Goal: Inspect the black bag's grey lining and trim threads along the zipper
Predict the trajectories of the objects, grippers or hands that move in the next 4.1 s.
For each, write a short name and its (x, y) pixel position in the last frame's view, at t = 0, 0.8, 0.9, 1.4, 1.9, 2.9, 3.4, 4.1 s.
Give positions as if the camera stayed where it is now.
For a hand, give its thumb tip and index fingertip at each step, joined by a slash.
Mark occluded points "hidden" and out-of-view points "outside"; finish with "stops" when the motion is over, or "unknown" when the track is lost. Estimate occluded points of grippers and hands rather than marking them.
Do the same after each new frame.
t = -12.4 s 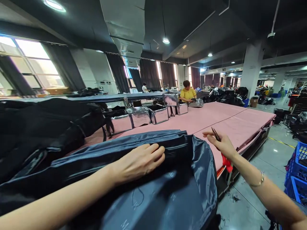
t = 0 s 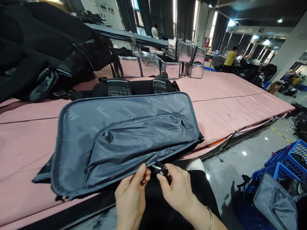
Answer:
black bag with grey lining: (126, 141) (127, 140) (127, 140) (127, 141) (127, 142) (128, 140) (125, 139) (116, 137)
black thread snips with red strap: (162, 170) (163, 169) (163, 169) (160, 170) (160, 169) (161, 165) (162, 167) (164, 158)
left hand: (150, 166)/(144, 175) (151, 165)/(146, 172) (151, 165)/(146, 172) (150, 166)/(145, 173) (150, 167)/(145, 173) (149, 167)/(145, 176) (145, 164)/(142, 172) (144, 158)/(135, 164)
right hand: (162, 174)/(161, 175) (163, 172)/(161, 175) (163, 171)/(162, 177) (160, 174)/(161, 175) (158, 173)/(160, 174) (159, 169)/(163, 170) (160, 170)/(163, 170) (166, 158)/(166, 158)

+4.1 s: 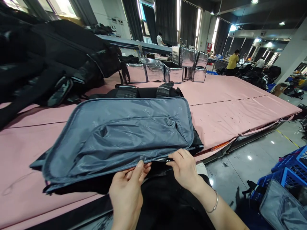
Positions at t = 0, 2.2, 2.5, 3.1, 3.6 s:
black bag with grey lining: (122, 139) (132, 130) (138, 127) (137, 130) (126, 133)
black thread snips with red strap: (166, 160) (200, 153) (202, 153) (202, 159) (197, 161)
right hand: (169, 160)/(168, 160) (194, 146)/(195, 152) (195, 146)/(195, 151) (197, 153)/(198, 155) (193, 155)/(193, 161)

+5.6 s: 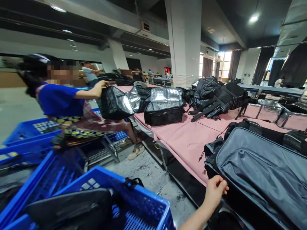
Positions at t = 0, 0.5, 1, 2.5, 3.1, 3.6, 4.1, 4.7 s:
black bag with grey lining: hidden (263, 171) (268, 170) (261, 170) (262, 169) (261, 170) (261, 170) (257, 169)
left hand: (228, 178)/(225, 186) (236, 174)/(231, 173) (247, 183)/(244, 197) (248, 182)/(241, 187) (285, 206)/(268, 203) (279, 205)/(266, 205) (280, 205)/(266, 205) (267, 199)/(269, 205)

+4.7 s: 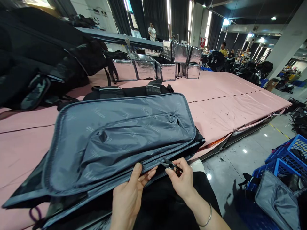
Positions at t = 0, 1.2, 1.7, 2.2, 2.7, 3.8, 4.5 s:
black bag with grey lining: (121, 147) (120, 147) (120, 147) (119, 147) (120, 147) (122, 139) (122, 139)
black thread snips with red strap: (174, 168) (171, 170) (168, 171) (166, 173) (181, 163) (176, 146) (166, 161)
left hand: (144, 162)/(147, 165) (143, 163)/(146, 168) (143, 163)/(145, 170) (142, 164)/(144, 169) (142, 164)/(146, 166) (149, 151)/(149, 157) (149, 149)/(149, 156)
right hand: (167, 171)/(171, 169) (168, 171)/(169, 170) (164, 173)/(165, 170) (164, 174)/(164, 173) (176, 163)/(175, 159) (172, 145)/(173, 151) (165, 164)/(164, 162)

